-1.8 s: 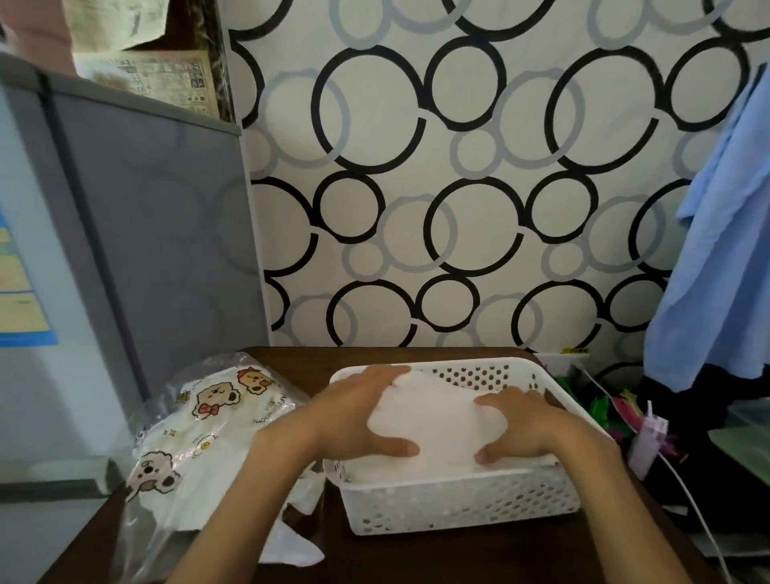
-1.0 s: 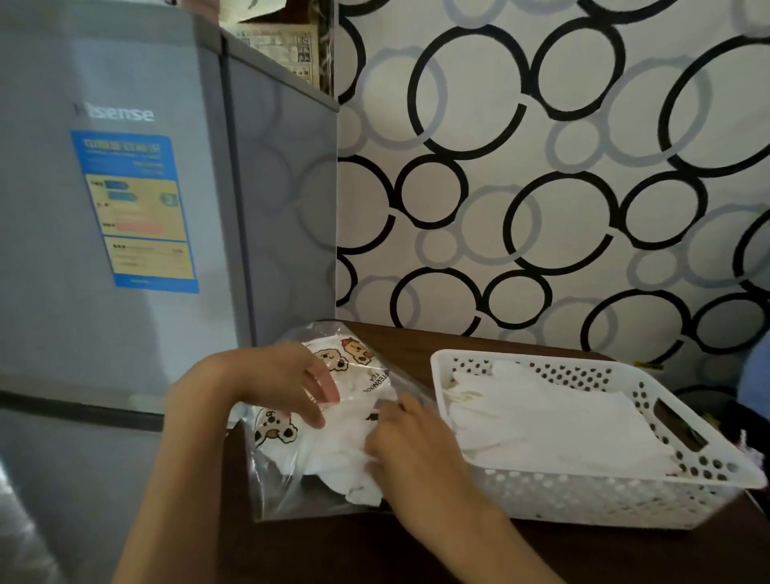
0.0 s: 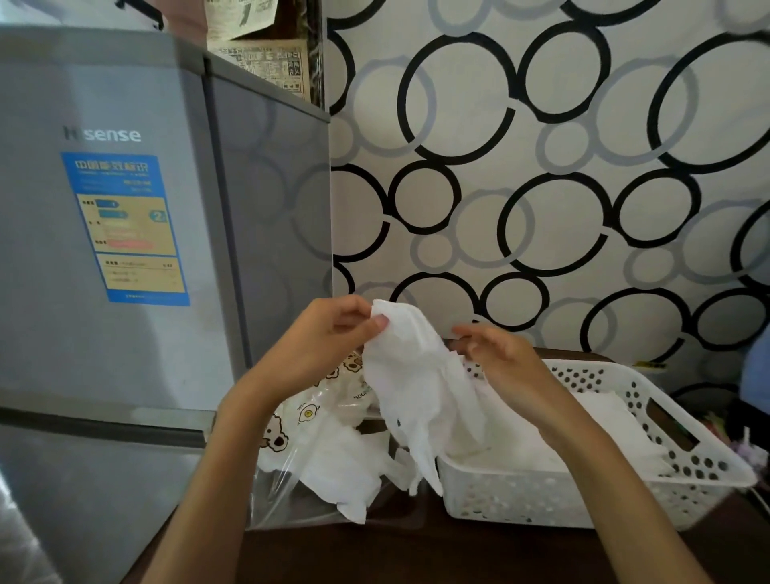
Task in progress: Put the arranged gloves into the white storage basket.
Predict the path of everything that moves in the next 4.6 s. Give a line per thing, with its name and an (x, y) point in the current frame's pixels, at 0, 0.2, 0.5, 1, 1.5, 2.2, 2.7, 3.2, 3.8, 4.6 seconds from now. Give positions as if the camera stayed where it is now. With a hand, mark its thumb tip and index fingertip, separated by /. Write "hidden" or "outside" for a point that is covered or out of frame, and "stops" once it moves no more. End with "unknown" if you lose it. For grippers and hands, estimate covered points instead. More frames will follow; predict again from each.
white glove: (417, 385) (418, 383) (443, 366) (470, 372) (477, 338) (522, 404) (564, 416) (562, 428) (534, 436) (534, 436)
white glove: (343, 467) (343, 467) (343, 467) (343, 467) (343, 467) (343, 467) (343, 467) (343, 467) (337, 466) (376, 412)
left hand: (388, 317)/(392, 328) (417, 321)/(418, 325) (437, 361)/(437, 348) (457, 365)/(455, 359) (403, 294)/(423, 326) (462, 342)/(457, 353) (518, 350)/(507, 339) (517, 467)/(507, 392) (330, 409)/(331, 403) (332, 422)/(356, 375)
right hand: (464, 336)/(441, 327) (404, 360)/(409, 314) (458, 316)/(450, 316) (501, 309)/(492, 333) (536, 304)/(518, 310) (570, 365)/(562, 368) (611, 372)/(619, 359) (566, 468)/(554, 405) (352, 434)/(350, 415) (406, 354)/(392, 366)

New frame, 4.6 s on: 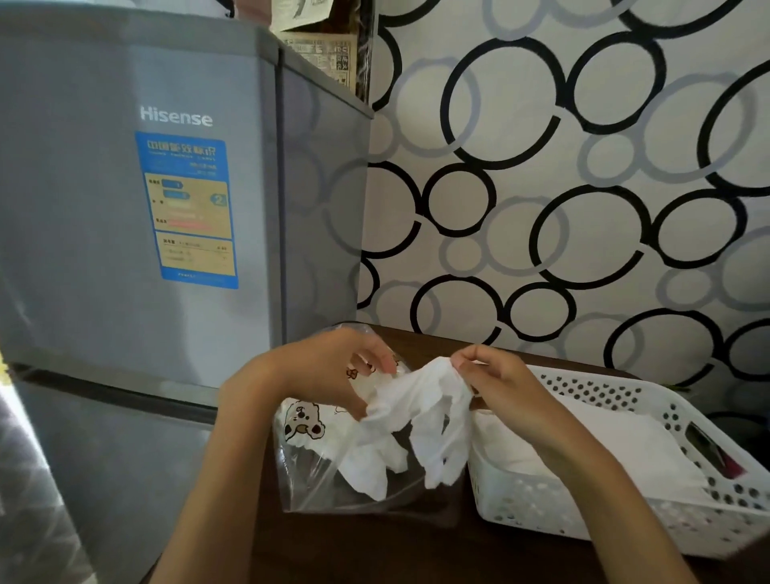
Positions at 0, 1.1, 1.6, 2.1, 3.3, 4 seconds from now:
white glove: (427, 409) (493, 352) (526, 367) (551, 367) (551, 322) (634, 424)
left hand: (373, 415)/(398, 372) (423, 267)/(441, 277) (454, 274)/(462, 297) (476, 342)/(476, 357) (402, 267)/(397, 300) (555, 357)/(520, 363)
right hand: (451, 355)/(436, 365) (457, 355)/(435, 346) (482, 328)/(484, 290) (523, 316)/(505, 304) (533, 264)/(529, 301) (641, 401)/(652, 390)

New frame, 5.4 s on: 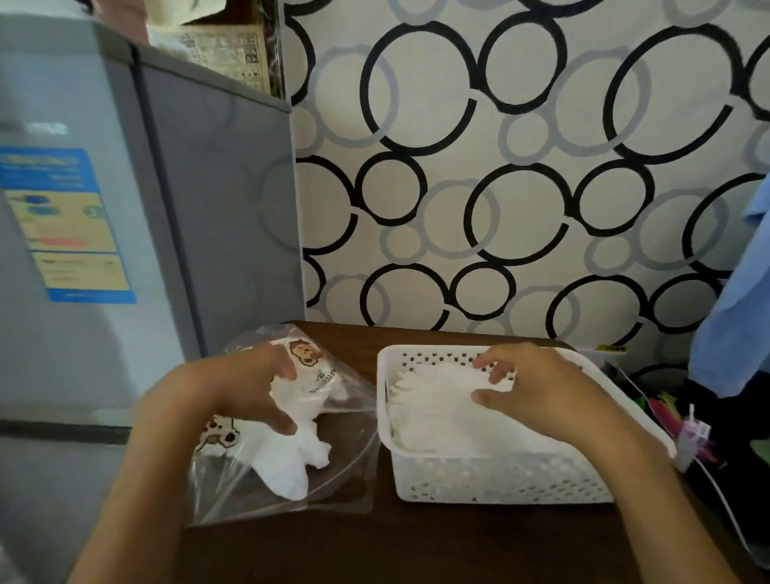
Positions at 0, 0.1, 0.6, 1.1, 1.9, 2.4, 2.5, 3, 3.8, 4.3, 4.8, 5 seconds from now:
white glove: (286, 455) (286, 455) (278, 443) (303, 410) (341, 380) (348, 392) (356, 387) (389, 383) (429, 355) (454, 339) (430, 362) (453, 397)
left hand: (300, 424)/(303, 378) (276, 415)/(278, 403) (268, 405)/(267, 410) (275, 404)/(274, 405) (335, 399)/(345, 379) (357, 322)/(358, 332) (371, 324)/(371, 337) (370, 347)/(379, 350) (368, 306)/(385, 323) (404, 285)/(411, 299) (387, 289)/(379, 308) (439, 342)/(428, 351)
right hand: (464, 391)/(465, 359) (409, 393)/(403, 364) (300, 439)/(297, 433) (337, 360)/(334, 368) (392, 303)/(374, 316) (381, 323)/(399, 287) (339, 398)/(354, 314) (398, 358)/(387, 325) (495, 269)/(480, 279) (532, 255)/(517, 263) (494, 308)/(487, 325) (530, 355)/(528, 354)

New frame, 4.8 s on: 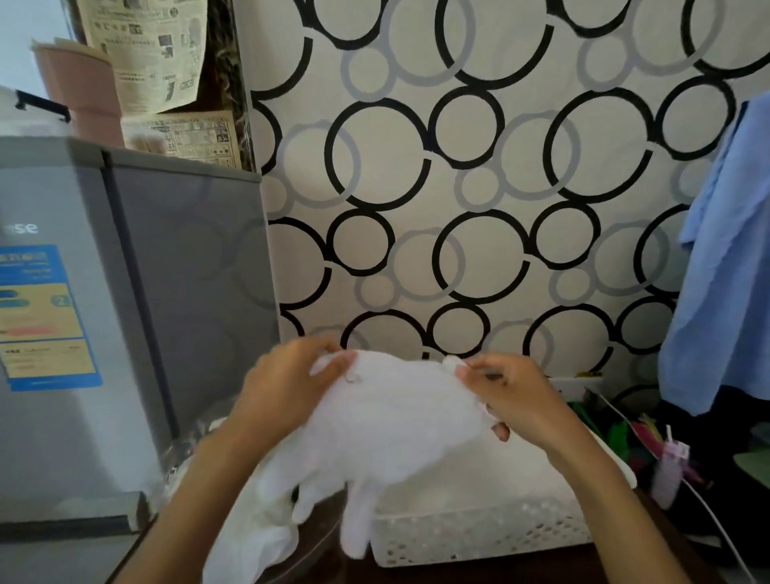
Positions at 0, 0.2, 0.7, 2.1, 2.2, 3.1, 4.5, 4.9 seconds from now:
white glove: (391, 421) (425, 450) (474, 460) (418, 479) (418, 479) (418, 479) hidden hidden
white glove: (253, 536) (253, 536) (253, 536) (253, 536) (233, 540) (312, 449) (432, 442) (474, 448)
left hand: (351, 349)/(344, 369) (409, 393)/(401, 403) (443, 424)/(446, 412) (226, 496)/(228, 498) (227, 497)/(227, 498) (314, 387)/(314, 412) (412, 368)/(405, 385) (451, 386)/(433, 375)
right hand: (452, 359)/(449, 375) (496, 399)/(497, 397) (527, 396)/(532, 396) (263, 536)/(232, 504) (261, 531)/(237, 516) (323, 446)/(328, 396) (506, 424)/(469, 413) (538, 441)/(530, 405)

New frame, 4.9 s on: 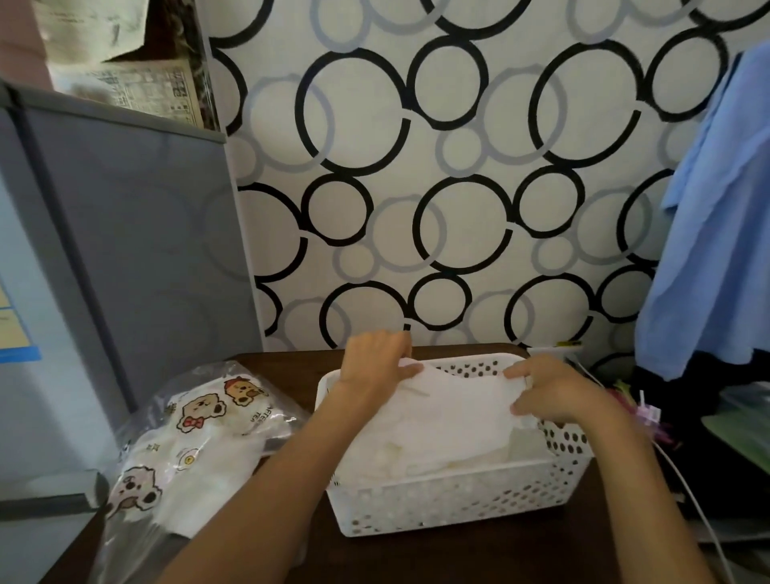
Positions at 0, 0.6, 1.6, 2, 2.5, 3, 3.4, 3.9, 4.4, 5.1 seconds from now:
white glove: (445, 415) (435, 426) (438, 422) (464, 426) (438, 436) stops
white glove: hidden hidden hidden hidden hidden (193, 499) (190, 513) (209, 494) (233, 446) (215, 439)
left hand: (423, 354)/(406, 344) (403, 458)/(415, 387) (334, 387)/(350, 371) (436, 464)/(424, 387) (404, 430)/(388, 350) (207, 445)/(203, 445) (187, 469)/(200, 466) (190, 475)/(207, 454) (237, 413)/(239, 418) (239, 350)/(245, 385)
right hand: (510, 407)/(504, 371) (476, 458)/(467, 383) (497, 389)/(498, 369) (525, 395)/(511, 376) (484, 422)/(474, 373) (239, 503)/(217, 486) (221, 511)/(214, 502) (255, 434)/(250, 436) (273, 375)/(249, 375) (215, 388)/(236, 371)

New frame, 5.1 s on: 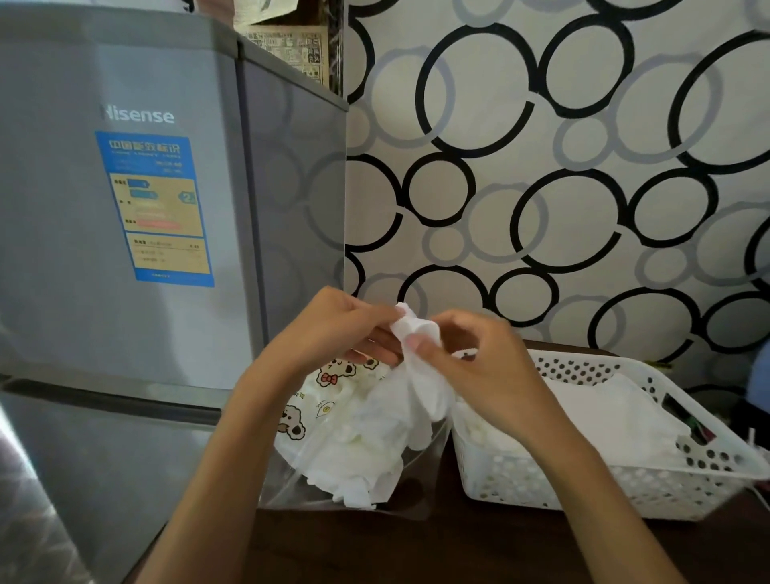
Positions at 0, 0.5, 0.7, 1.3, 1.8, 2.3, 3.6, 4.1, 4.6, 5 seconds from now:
white glove: (409, 379) (471, 400) (509, 384) (561, 316) (573, 368) (588, 407) (586, 417) stops
white glove: hidden hidden hidden hidden hidden hidden (347, 451) (357, 453) (394, 394) (427, 376)
left hand: (409, 306)/(411, 339) (461, 358)/(463, 355) (465, 358)/(458, 372) (479, 255)/(474, 270) (499, 305)/(488, 309) (537, 353)/(509, 340) (336, 410)/(331, 410) (338, 409)/(335, 408) (339, 419)/(338, 408) (433, 350)/(417, 360)
right hand: (401, 335)/(408, 324) (504, 290)/(476, 288) (529, 288)/(522, 309) (642, 248)/(628, 281) (605, 336)/(597, 350) (625, 350)/(643, 358) (385, 457)/(349, 432) (373, 440)/(375, 432) (432, 322)/(420, 330) (468, 304)/(446, 314)

